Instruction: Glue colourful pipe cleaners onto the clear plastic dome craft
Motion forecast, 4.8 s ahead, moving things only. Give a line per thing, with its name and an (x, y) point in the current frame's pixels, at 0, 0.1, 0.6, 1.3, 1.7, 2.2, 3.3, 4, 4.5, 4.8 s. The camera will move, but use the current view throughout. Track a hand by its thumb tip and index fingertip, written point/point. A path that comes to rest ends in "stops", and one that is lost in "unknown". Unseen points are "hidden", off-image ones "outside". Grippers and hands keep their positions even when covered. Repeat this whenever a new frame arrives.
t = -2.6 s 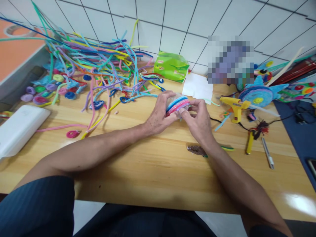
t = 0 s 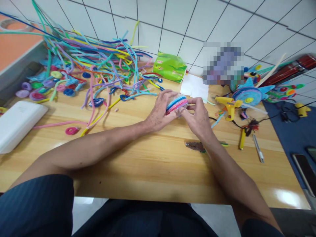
yellow hot glue gun: (230, 105) (230, 105) (230, 105) (230, 105) (230, 105) (230, 105) (239, 95) (212, 103) stops
right hand: (178, 109)/(186, 104) (179, 109)/(186, 104) (179, 109)/(187, 104) (179, 108)/(187, 104) (178, 107)/(187, 103) (177, 106)/(186, 103) (231, 99)/(231, 101) (196, 107)/(202, 111) (196, 108)/(202, 110) (197, 106)/(201, 106)

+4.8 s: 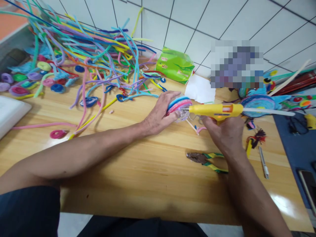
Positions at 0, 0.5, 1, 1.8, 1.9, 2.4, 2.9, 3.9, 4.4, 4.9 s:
right hand: (202, 113)/(207, 114) (201, 114)/(206, 113) (201, 115)/(207, 118) (202, 115)/(209, 121) (201, 114)/(209, 121) (202, 115)/(207, 121) (202, 115)/(205, 118) (201, 115)/(205, 116) (201, 114)/(204, 116) (204, 115)/(206, 118)

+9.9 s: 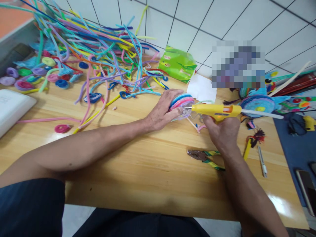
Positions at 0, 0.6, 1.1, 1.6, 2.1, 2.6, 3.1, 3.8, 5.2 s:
yellow hot glue gun: (218, 111) (223, 110) (246, 110) (237, 111) (239, 113) stops
small metal scissors: (198, 118) (198, 118) (198, 118) (198, 118) (198, 118) (198, 112) (216, 104) (196, 108) (187, 114)
right hand: (204, 114)/(206, 117) (208, 111)/(211, 115) (233, 113)/(234, 113) (230, 117)/(234, 117) (209, 127)/(207, 126) (200, 110)/(199, 112) (224, 98)/(220, 99) (195, 110)/(199, 111) (185, 114)/(184, 115)

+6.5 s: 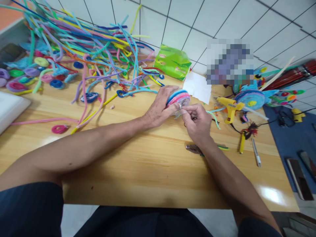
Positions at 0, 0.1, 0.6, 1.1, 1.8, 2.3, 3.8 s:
yellow hot glue gun: (231, 107) (231, 107) (231, 107) (231, 107) (231, 107) (231, 107) (248, 99)
small metal scissors: (184, 110) (184, 109) (185, 111) (185, 111) (185, 111) (194, 120) (193, 133)
right hand: (181, 111)/(181, 111) (181, 110)/(181, 110) (183, 110)/(184, 111) (181, 109)/(183, 111) (180, 110)/(182, 112) (193, 121)/(191, 121) (232, 107)/(233, 107)

